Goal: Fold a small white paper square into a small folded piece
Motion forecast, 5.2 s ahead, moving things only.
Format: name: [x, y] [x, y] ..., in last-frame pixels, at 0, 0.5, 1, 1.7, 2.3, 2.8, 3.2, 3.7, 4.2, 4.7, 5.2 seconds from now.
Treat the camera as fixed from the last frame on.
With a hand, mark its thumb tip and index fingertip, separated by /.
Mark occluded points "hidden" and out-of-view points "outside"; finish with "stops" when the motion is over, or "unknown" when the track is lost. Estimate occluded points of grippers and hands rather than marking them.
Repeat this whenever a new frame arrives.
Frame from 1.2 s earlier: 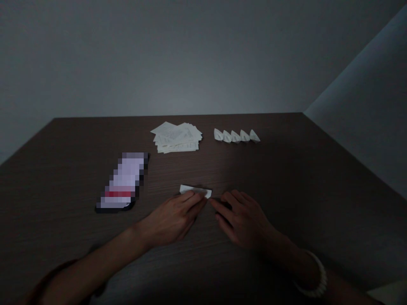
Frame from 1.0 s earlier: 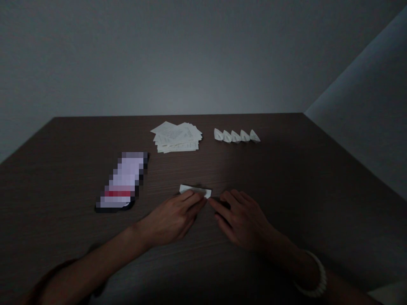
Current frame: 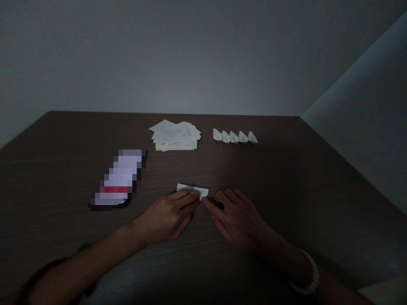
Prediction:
small folded white paper: [194, 192] [194, 193] [192, 196] [194, 199] [193, 200] [193, 201] [193, 200] [193, 199] [192, 200] [195, 190] [194, 192]
left hand: [192, 212]/[204, 205] [193, 212]/[202, 205] [177, 191]/[188, 177] [188, 196]/[189, 197] [185, 201]/[187, 200] [186, 201]/[191, 200] [185, 200]/[187, 200] [183, 199]/[178, 202] [183, 198]/[180, 193] [180, 195]/[183, 195] [183, 201]/[188, 200]
right hand: [215, 216]/[203, 200] [215, 216]/[201, 201] [214, 197]/[210, 185] [205, 194]/[204, 193] [207, 199]/[204, 198] [203, 198]/[195, 197] [209, 200]/[200, 196] [210, 200]/[208, 198] [205, 198]/[208, 193] [210, 194]/[209, 197] [211, 202]/[202, 202]

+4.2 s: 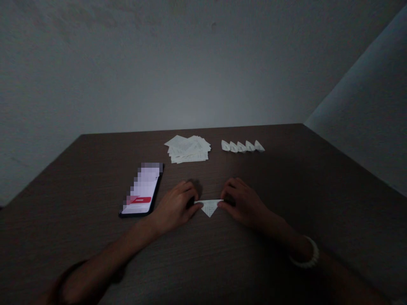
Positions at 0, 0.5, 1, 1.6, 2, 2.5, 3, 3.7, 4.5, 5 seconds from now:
small folded white paper: [209, 207] [212, 197] [210, 199] [211, 199] [211, 201] [211, 201] [210, 202] [211, 204] stops
left hand: [201, 204]/[197, 201] [199, 201]/[202, 202] [201, 208]/[205, 207] [202, 205]/[203, 206] [203, 204]/[203, 202] [203, 204]/[203, 200] [202, 205]/[205, 200] [202, 203]/[203, 206] [204, 204]/[204, 210] [204, 206]/[204, 210]
right hand: [221, 204]/[223, 200] [226, 200]/[225, 203] [226, 208]/[218, 208] [224, 212]/[213, 207] [219, 210]/[216, 209] [219, 208]/[216, 209] [219, 209]/[215, 208] [219, 203]/[212, 201] [220, 207]/[205, 203] [220, 207]/[207, 205]

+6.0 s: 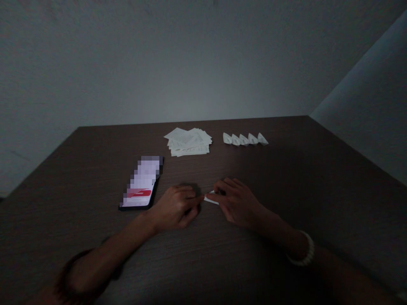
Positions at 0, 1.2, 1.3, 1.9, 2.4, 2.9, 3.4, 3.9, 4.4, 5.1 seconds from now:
small folded white paper: [212, 199] [210, 200] [210, 200] [212, 199] [212, 199] [216, 197] [203, 201] [204, 201] [206, 194] [210, 193]
left hand: [198, 207]/[204, 204] [197, 208]/[200, 206] [197, 207]/[200, 205] [197, 210]/[203, 204] [197, 208]/[204, 204] [198, 208]/[205, 203] [208, 225]/[207, 191] [205, 216]/[209, 190] [204, 213]/[206, 197] [200, 200]/[202, 204]
right hand: [220, 202]/[206, 197] [220, 202]/[204, 197] [220, 201]/[205, 197] [221, 200]/[206, 196] [221, 200]/[206, 194] [226, 194]/[217, 190] [225, 203]/[216, 204] [217, 202]/[213, 200] stops

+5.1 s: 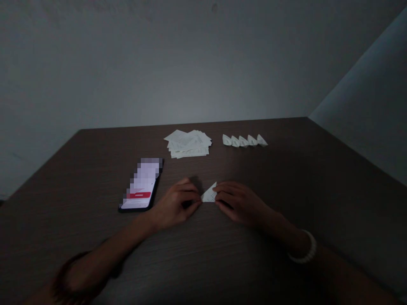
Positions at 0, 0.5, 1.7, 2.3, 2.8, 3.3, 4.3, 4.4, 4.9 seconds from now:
left hand: [201, 201]/[203, 205] [200, 200]/[203, 204] [195, 199]/[199, 199] [193, 209]/[200, 205] stops
right hand: [219, 203]/[216, 203] [219, 205]/[215, 204] [221, 212]/[204, 203] [220, 211]/[204, 203] [221, 212]/[201, 201] stops

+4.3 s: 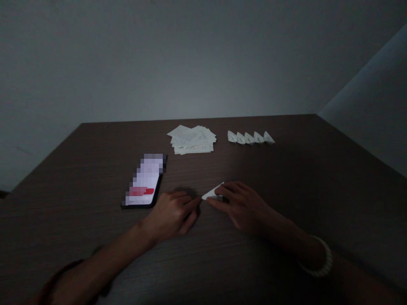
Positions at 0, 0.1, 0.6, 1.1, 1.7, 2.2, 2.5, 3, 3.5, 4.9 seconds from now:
left hand: [197, 208]/[202, 201] [197, 209]/[203, 201] [199, 210]/[204, 202] [200, 211]/[204, 202] [204, 201]/[203, 202] [205, 200]/[205, 198] [201, 197]/[201, 197] [198, 193]/[201, 193] [201, 196]/[204, 194] [209, 197]/[213, 191]
right hand: [227, 210]/[207, 200] [226, 210]/[207, 200] [227, 212]/[205, 200] [228, 212]/[206, 199] [227, 189]/[224, 186] [225, 195]/[226, 194] [226, 194]/[226, 196] [226, 197]/[226, 193] [225, 197]/[224, 194] [219, 199]/[218, 199]

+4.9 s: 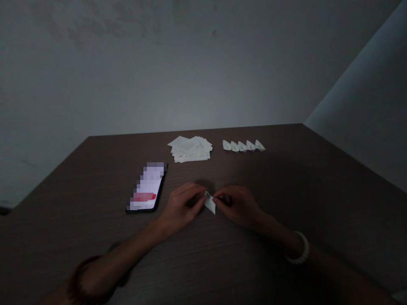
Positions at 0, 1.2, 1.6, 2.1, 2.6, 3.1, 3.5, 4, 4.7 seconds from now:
left hand: [206, 198]/[209, 193] [205, 210]/[211, 209] [210, 213]/[205, 200] [205, 211]/[211, 197] [205, 202]/[208, 203] [205, 200]/[201, 211] [206, 201]/[200, 207] [204, 202]/[202, 204] [201, 211]/[201, 204]
right hand: [216, 201]/[215, 201] [218, 207]/[216, 204] [217, 206]/[217, 204] [217, 199]/[215, 196] [219, 195]/[217, 197] [217, 201]/[216, 200] [217, 210]/[211, 211] [219, 216]/[208, 212] [221, 220]/[206, 217]

